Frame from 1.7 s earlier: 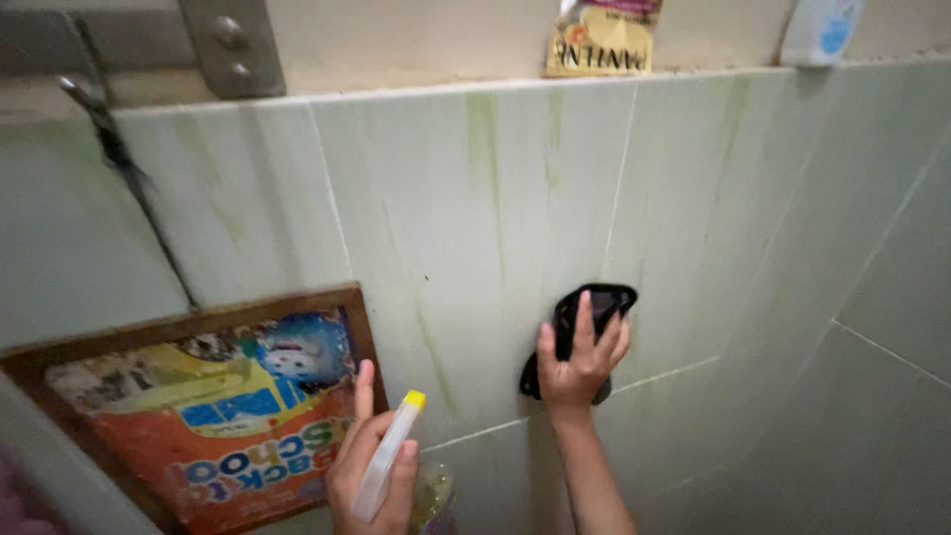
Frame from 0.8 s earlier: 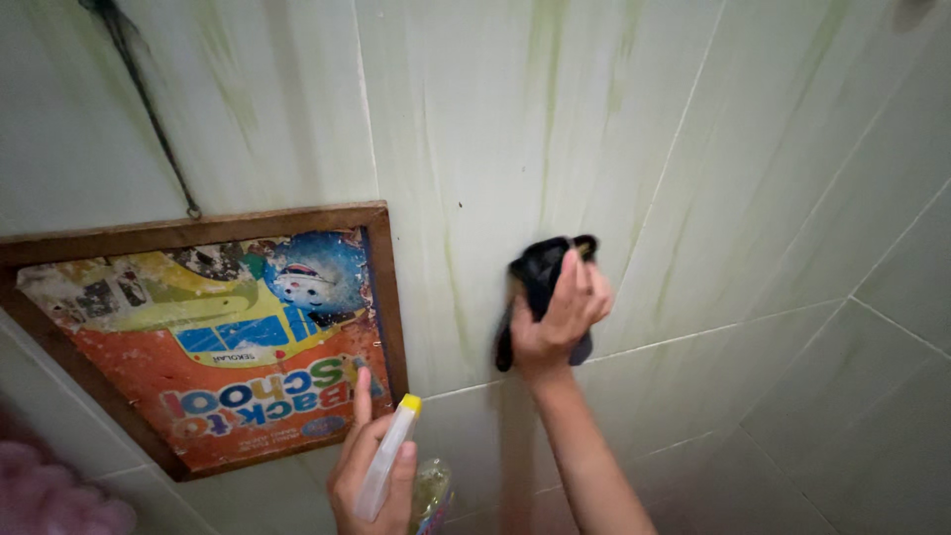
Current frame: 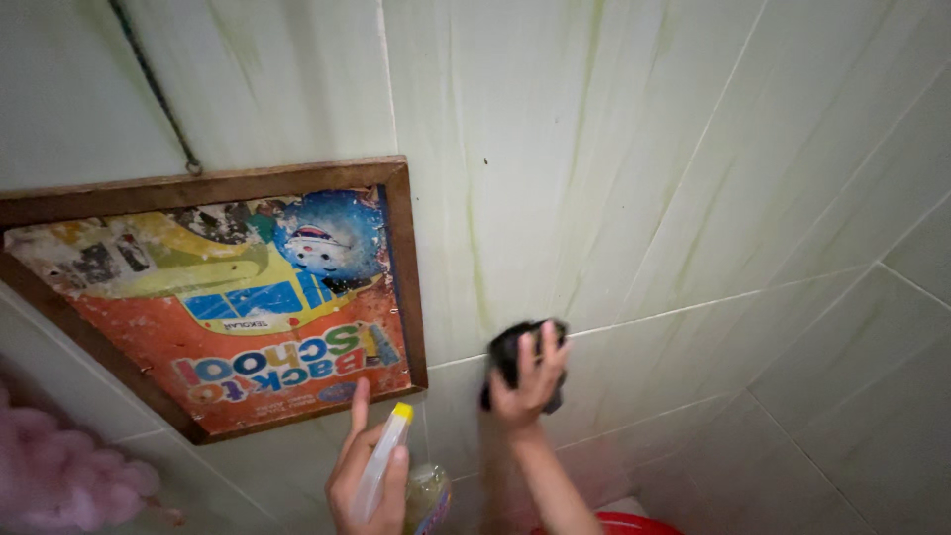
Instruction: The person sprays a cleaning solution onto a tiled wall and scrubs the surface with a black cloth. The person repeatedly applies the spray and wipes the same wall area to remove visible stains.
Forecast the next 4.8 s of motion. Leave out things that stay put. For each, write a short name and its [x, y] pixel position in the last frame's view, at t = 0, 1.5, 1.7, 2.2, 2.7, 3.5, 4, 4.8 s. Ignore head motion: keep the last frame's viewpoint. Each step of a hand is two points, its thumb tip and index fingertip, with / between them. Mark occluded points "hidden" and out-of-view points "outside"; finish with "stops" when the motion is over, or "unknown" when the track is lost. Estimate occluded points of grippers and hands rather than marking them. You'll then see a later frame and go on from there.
clear spray bottle with yellow nozzle: [383, 465] [605, 424] [646, 403] [658, 393] [635, 389] [600, 376] [601, 368] [591, 375]
black cleaning cloth: [525, 360] [732, 299] [777, 293] [746, 298] [762, 258] [739, 241] [814, 215] [781, 257]
left hand: [396, 446]/[397, 424] [620, 407]/[616, 396] [658, 387]/[651, 375] [666, 377]/[657, 367] [644, 374]/[637, 356] [611, 358]/[606, 346] [611, 354]/[604, 338] [602, 362]/[598, 345]
right hand: [497, 359]/[526, 337] [729, 293]/[752, 270] [776, 284]/[804, 264] [723, 296]/[753, 274] [743, 250]/[775, 226] [685, 244]/[725, 212] [810, 198]/[850, 171] [765, 248]/[796, 226]

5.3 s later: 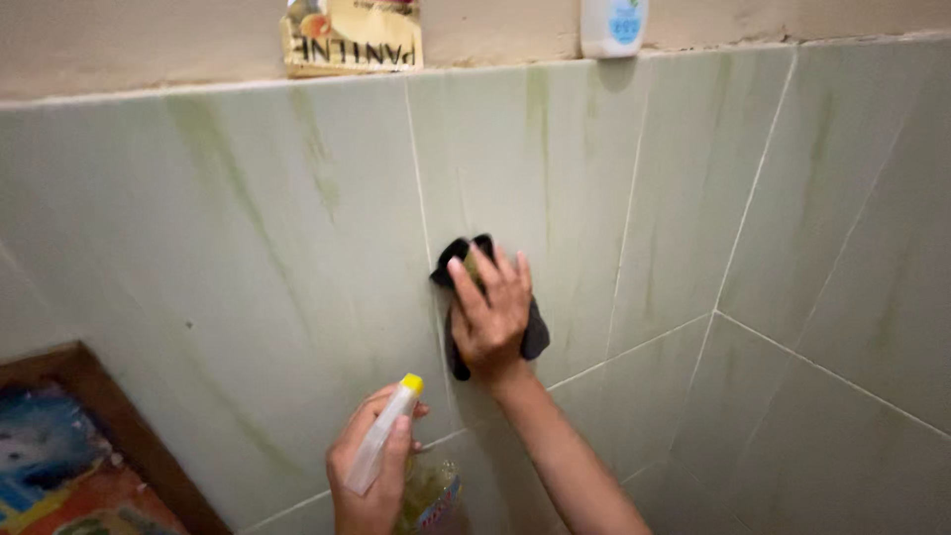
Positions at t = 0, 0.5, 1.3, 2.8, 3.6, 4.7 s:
clear spray bottle with yellow nozzle: [383, 443] [385, 419] [350, 468] outside outside outside
black cleaning cloth: [484, 297] [569, 247] [581, 334] [583, 407] [485, 466] [467, 467]
left hand: [399, 417]/[410, 395] [402, 393]/[414, 372] [362, 443]/[371, 424] outside/[393, 524] outside outside
right hand: [460, 291]/[456, 260] [559, 222]/[574, 196] [584, 312]/[602, 296] [589, 392]/[606, 378] [480, 476]/[475, 445] [451, 474]/[461, 446]

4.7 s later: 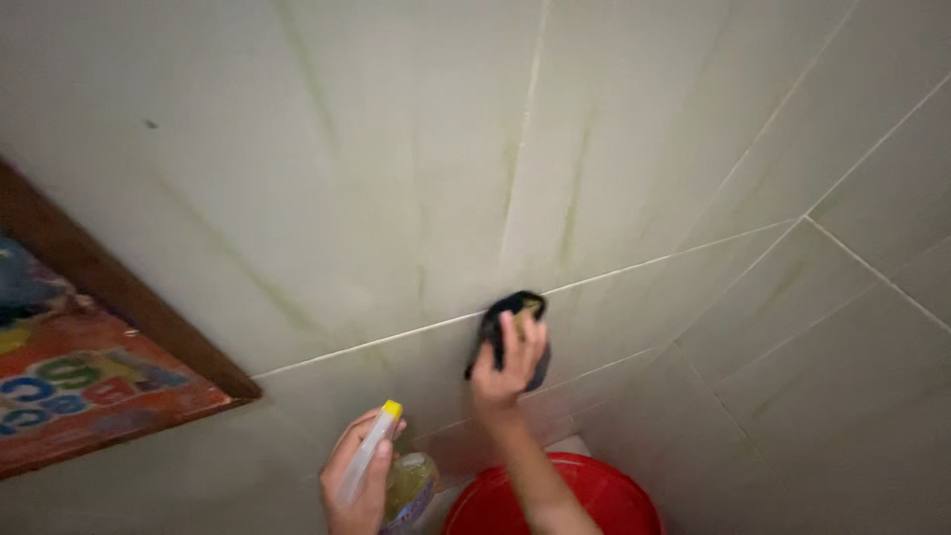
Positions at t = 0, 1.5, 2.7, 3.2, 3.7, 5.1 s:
clear spray bottle with yellow nozzle: [370, 456] [426, 412] [412, 375] [425, 372] [457, 404] [461, 476]
black cleaning cloth: [510, 336] [560, 294] [585, 278] [600, 273] [555, 289] [514, 269]
left hand: [382, 440]/[389, 419] [438, 402]/[445, 383] [425, 365]/[432, 352] [433, 357]/[435, 341] [459, 387]/[453, 368] [463, 450]/[453, 434]
right hand: [489, 337]/[507, 314] [547, 286]/[563, 264] [566, 281]/[587, 257] [582, 269]/[595, 244] [510, 308]/[496, 294] [511, 293]/[497, 277]

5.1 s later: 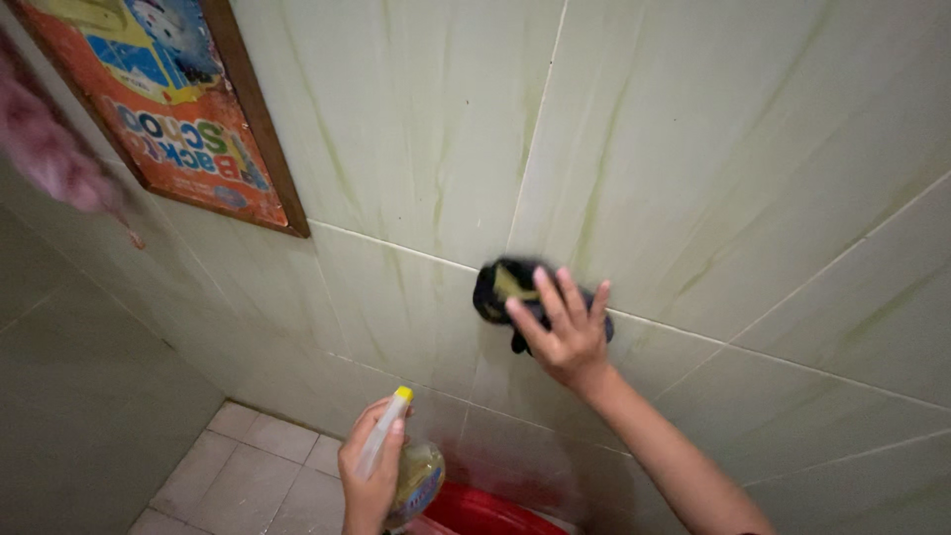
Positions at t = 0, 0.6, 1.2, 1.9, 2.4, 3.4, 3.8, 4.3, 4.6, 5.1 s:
clear spray bottle with yellow nozzle: [383, 437] [379, 451] [371, 449] [387, 450] [391, 451] [389, 456] [392, 452] [428, 429] stops
black cleaning cloth: [532, 302] [501, 370] [549, 308] [500, 393] [564, 315] [508, 407] [553, 340] [583, 348] [555, 395] [549, 421]
left hand: [398, 419]/[402, 403] [392, 435]/[396, 415] [385, 432]/[390, 413] [400, 436]/[404, 419] [404, 437]/[409, 417] [402, 439]/[408, 422] [405, 437]/[411, 420] [444, 414]/[448, 400] stops
right hand: [521, 322]/[509, 297] [482, 385]/[475, 372] [542, 320]/[549, 297] [491, 411]/[474, 394] [562, 335]/[557, 310] [494, 429]/[481, 415] [540, 351]/[530, 339] [561, 366]/[555, 345] [536, 409]/[525, 394] [539, 443]/[519, 420]

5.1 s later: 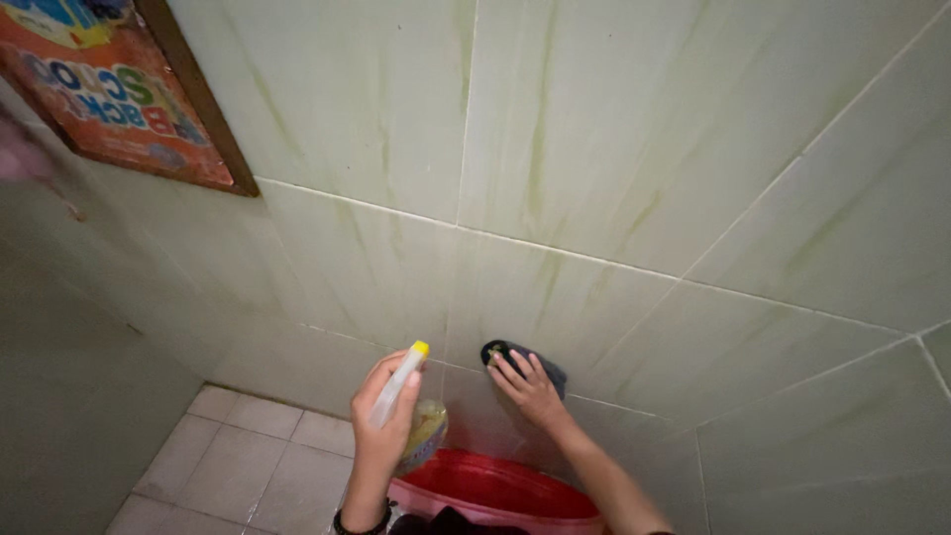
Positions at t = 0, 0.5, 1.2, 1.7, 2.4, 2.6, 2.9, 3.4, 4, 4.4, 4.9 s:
clear spray bottle with yellow nozzle: [397, 388] [400, 389] [413, 392] [408, 389] [418, 380] [424, 379] [424, 385] [410, 389] [404, 395] [394, 397] [398, 412]
black cleaning cloth: [522, 366] [579, 294] [541, 354] [544, 371] [692, 284] [664, 312] [595, 354] [574, 388] [579, 323] [606, 272] [512, 367]
left hand: [415, 372]/[417, 362] [416, 375]/[419, 362] [430, 378]/[432, 367] [425, 376]/[427, 366] [434, 367]/[439, 355] [439, 368]/[444, 354] [441, 374]/[447, 360] [426, 376]/[431, 363] [420, 382]/[424, 369] [411, 383]/[413, 371] [414, 397]/[414, 385]
right hand: [513, 387]/[492, 367] [583, 321]/[569, 293] [522, 367]/[520, 355] [536, 386]/[521, 369] [657, 296]/[704, 275] [622, 320]/[665, 305] [564, 363]/[588, 352] [581, 404]/[552, 377] [585, 348]/[572, 321] [564, 297]/[569, 260] [508, 391]/[480, 371]

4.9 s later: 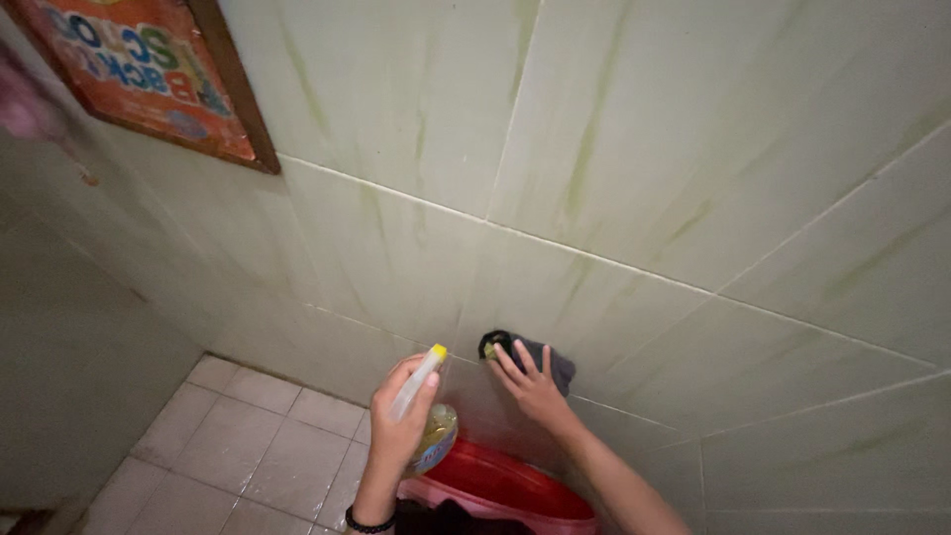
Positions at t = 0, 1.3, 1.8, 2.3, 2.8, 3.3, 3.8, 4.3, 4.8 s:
clear spray bottle with yellow nozzle: [416, 388] [387, 395] [382, 398] [381, 396] [435, 370] [456, 369] [468, 367] [475, 363] [467, 367]
black cleaning cloth: [526, 358] [515, 277] [494, 352] [532, 355] [678, 293] [587, 355] [581, 376] [765, 307] [655, 352]
left hand: [433, 374]/[434, 363] [402, 380]/[405, 368] [396, 385]/[399, 371] [396, 382]/[400, 366] [450, 360]/[455, 347] [472, 361]/[473, 352] [485, 358]/[485, 348] [493, 357]/[496, 345] [484, 359]/[490, 347]
right hand: [520, 381]/[494, 359] [489, 302]/[483, 276] [486, 374]/[463, 353] [522, 372]/[506, 358] [663, 308]/[684, 287] [560, 366]/[569, 354] [569, 389]/[558, 368] [715, 319]/[766, 314] [622, 358]/[654, 356]

